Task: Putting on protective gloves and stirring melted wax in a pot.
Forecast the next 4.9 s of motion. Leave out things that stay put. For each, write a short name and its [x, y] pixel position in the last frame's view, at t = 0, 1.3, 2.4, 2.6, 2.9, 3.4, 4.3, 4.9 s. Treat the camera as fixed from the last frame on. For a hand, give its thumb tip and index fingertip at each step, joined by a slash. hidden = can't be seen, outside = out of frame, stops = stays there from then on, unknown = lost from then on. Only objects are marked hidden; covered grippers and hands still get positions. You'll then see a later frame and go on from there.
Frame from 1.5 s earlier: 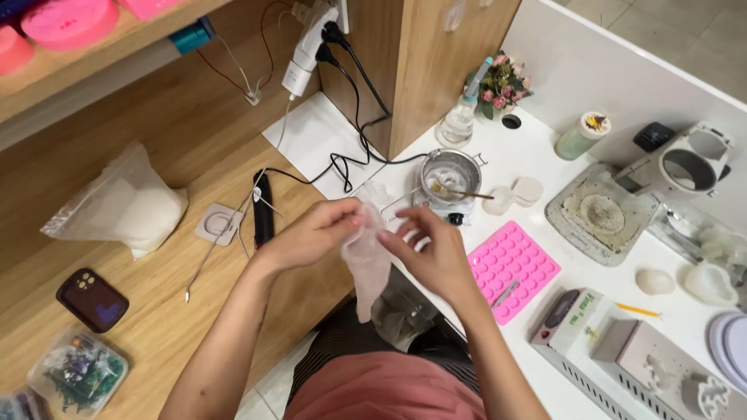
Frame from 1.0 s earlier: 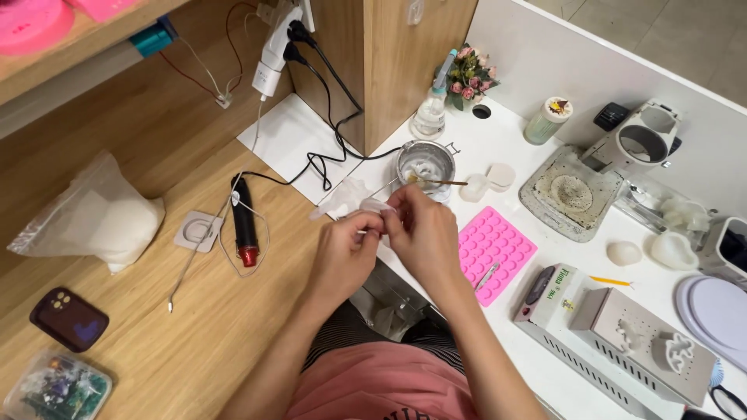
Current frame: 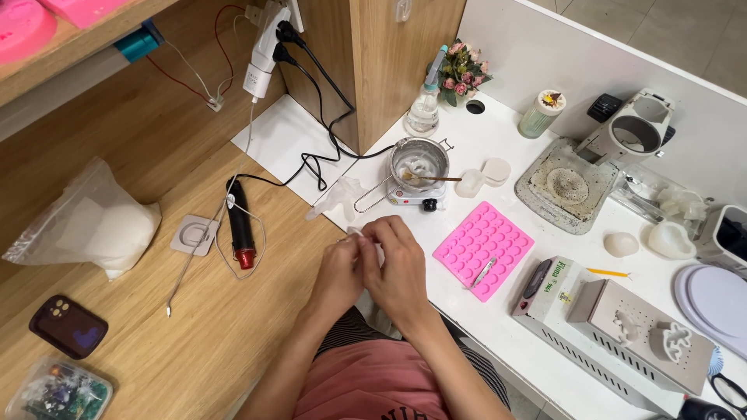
translucent disposable glove: [355, 233] [367, 229] [337, 168] [323, 179] [364, 189] [375, 201] [393, 172] [322, 166]
left hand: [368, 247]/[369, 249] [362, 238]/[368, 224] [301, 173]/[323, 146] [306, 173]/[323, 146] [389, 217]/[400, 192] [408, 226]/[412, 217] [400, 192]/[411, 164] [294, 169]/[290, 125]
right hand: [363, 240]/[363, 233] [367, 257]/[371, 263] [362, 232]/[373, 241] [345, 248]/[356, 255] [373, 216]/[378, 201] [375, 227]/[379, 214] [354, 231]/[363, 224] [343, 248]/[350, 247]

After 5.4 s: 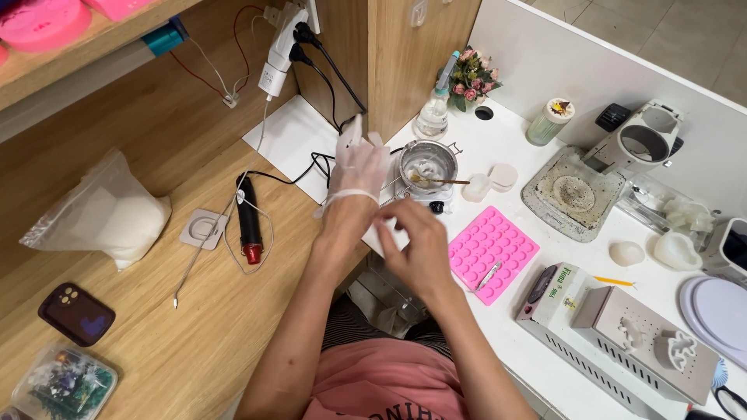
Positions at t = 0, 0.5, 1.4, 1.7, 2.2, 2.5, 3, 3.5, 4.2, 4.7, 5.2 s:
translucent disposable glove: [357, 166] [399, 177] [355, 171] [347, 159] [366, 164] [385, 155] [408, 175] [438, 181] [376, 185] [350, 198] [364, 186]
left hand: [379, 190]/[378, 139] [414, 188]/[412, 162] [330, 157]/[355, 132] [321, 143]/[347, 95] [387, 179]/[379, 121] [409, 173]/[415, 133] [429, 224]/[431, 198] [452, 194]/[468, 158] [366, 159]/[399, 136] [313, 160]/[360, 148] [329, 128]/[379, 102]
right hand: [372, 230]/[378, 225] [384, 225]/[391, 221] [374, 222]/[376, 247] [372, 226]/[372, 252] [387, 230]/[388, 219] [389, 198]/[390, 185] [400, 217]/[397, 211] [398, 226]/[398, 226] [363, 252]/[374, 252] [343, 263]/[354, 265] [373, 221]/[352, 224]

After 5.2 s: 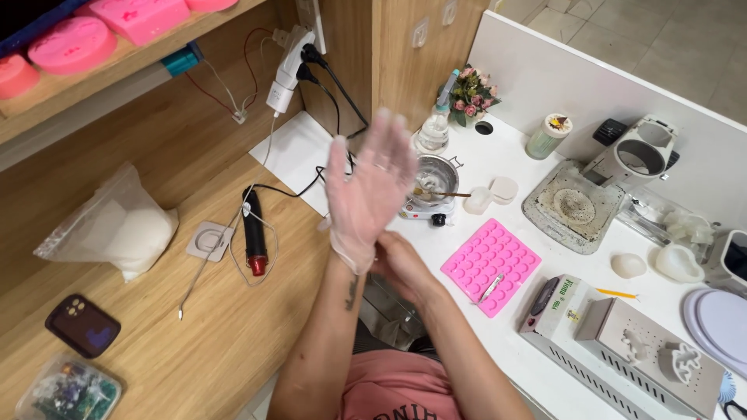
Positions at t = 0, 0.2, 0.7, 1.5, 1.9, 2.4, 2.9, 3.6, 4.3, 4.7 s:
translucent disposable glove: [366, 192] [380, 197] [393, 212] [402, 223] [329, 186] [327, 188] [316, 191] [294, 200] [344, 248] [370, 262]
translucent disposable glove: [335, 201] [335, 201] [335, 201] [335, 201] [335, 201] [335, 201] [335, 201] [374, 126] [472, 212] [467, 197]
left hand: [334, 137]/[381, 112] [355, 139]/[403, 117] [344, 156]/[422, 119] [349, 159]/[431, 148] [293, 137]/[329, 109] [294, 136]/[351, 105] [342, 157]/[337, 146] [335, 178]/[350, 185] [402, 208]/[396, 200] [424, 218]/[419, 220]
right hand: [375, 227]/[355, 231] [377, 233]/[354, 223] [362, 232]/[347, 254] [357, 255]/[349, 275] [363, 254]/[377, 238] [336, 265]/[365, 241] [315, 352]/[310, 337] [427, 245]/[425, 229] [467, 219]/[453, 215] [454, 234]/[446, 202]

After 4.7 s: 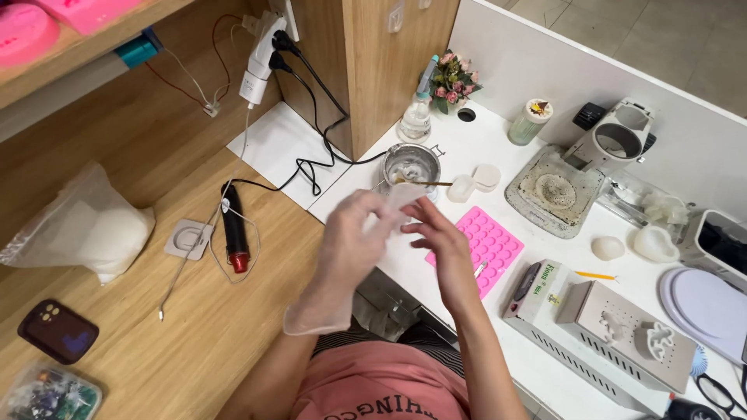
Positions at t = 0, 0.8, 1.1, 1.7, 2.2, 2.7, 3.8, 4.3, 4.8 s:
translucent disposable glove: [342, 259] [334, 237] [337, 239] [376, 244] [420, 286] [378, 284] [401, 278] [411, 282] [389, 276]
translucent disposable glove: [400, 202] [373, 254] [374, 263] [347, 225] [388, 225] [413, 214] [457, 204] [475, 215] [439, 221]
left hand: [396, 213]/[390, 215] [378, 224]/[381, 205] [382, 231]/[377, 208] [404, 234]/[414, 227] [465, 263]/[471, 247] [423, 250]/[411, 230] [441, 247]/[433, 251] [457, 265]/[443, 266] [443, 246]/[437, 234]
right hand: [426, 228]/[420, 195] [384, 295]/[379, 283] [388, 249]/[380, 246] [377, 277]/[375, 270] [371, 255]/[372, 241] [451, 227]/[421, 215] [498, 201]/[460, 175] [514, 210]/[483, 180] [437, 221]/[420, 211]

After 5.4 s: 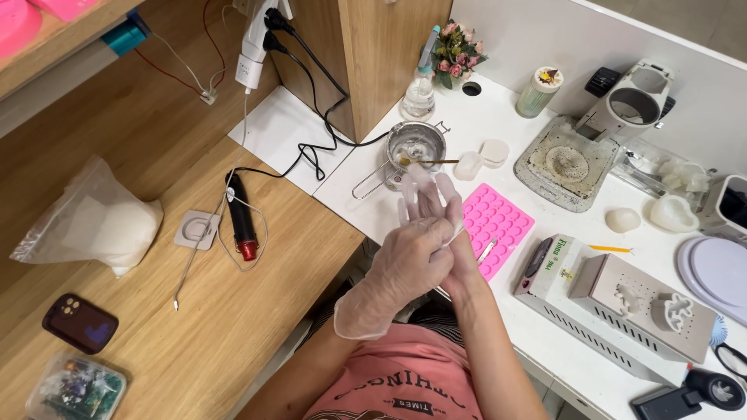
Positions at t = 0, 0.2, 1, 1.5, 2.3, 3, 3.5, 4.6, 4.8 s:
translucent disposable glove: [397, 274] [394, 264] [368, 225] [394, 256] [399, 272] [358, 234] [392, 259] [419, 243] [432, 265]
translucent disposable glove: [432, 198] [454, 187] [445, 226] [425, 192] [437, 200] [448, 227] [501, 229] [495, 233] [477, 225]
left hand: [441, 245]/[444, 238] [444, 233]/[439, 227] [414, 177]/[416, 182] [454, 234]/[452, 214] [446, 242]/[452, 231] [402, 191]/[410, 195] [433, 234]/[434, 243] [452, 213]/[447, 227] [497, 257]/[477, 244]
right hand: [458, 200]/[437, 177] [478, 193]/[458, 159] [484, 202]/[447, 191] [455, 206]/[439, 182] [442, 202]/[440, 180] [491, 196]/[429, 178] [530, 213]/[510, 203] [534, 217]/[494, 203] [500, 208]/[453, 197]

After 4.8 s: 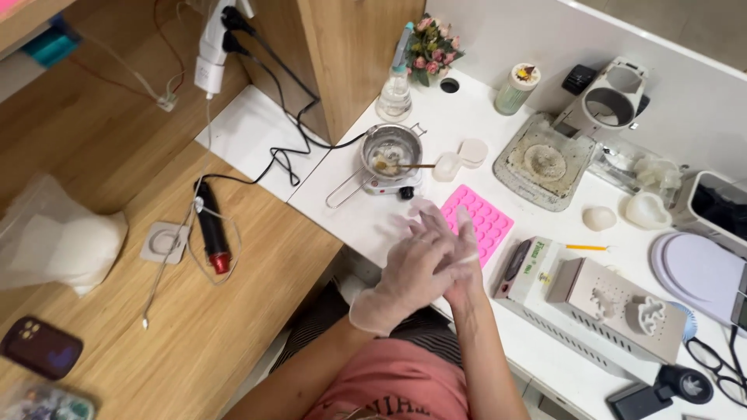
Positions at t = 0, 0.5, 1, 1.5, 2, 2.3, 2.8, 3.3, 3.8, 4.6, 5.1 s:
translucent disposable glove: [406, 280] [405, 277] [399, 286] [405, 265] [337, 244] [344, 246] [382, 280] [385, 278] [408, 274] [411, 268] [440, 277]
translucent disposable glove: [452, 236] [457, 234] [439, 231] [426, 220] [438, 241] [442, 243] [430, 227] [428, 225] [420, 223] [454, 214] [421, 230]
left hand: [471, 271]/[451, 256] [432, 263]/[431, 250] [433, 263]/[433, 260] [441, 246]/[442, 240] [368, 196]/[368, 202] [384, 213]/[390, 214] [443, 274]/[425, 261] [425, 257]/[413, 263] [450, 258]/[456, 251] [445, 248]/[446, 232] [460, 263]/[461, 259]
right hand: [474, 219]/[428, 204] [482, 230]/[441, 204] [475, 217]/[427, 196] [428, 202]/[400, 205] [477, 201]/[419, 197] [481, 215]/[419, 200] [460, 205]/[419, 191] [446, 200]/[413, 202] [407, 223]/[396, 189] [477, 192]/[443, 190] [443, 200]/[392, 206]

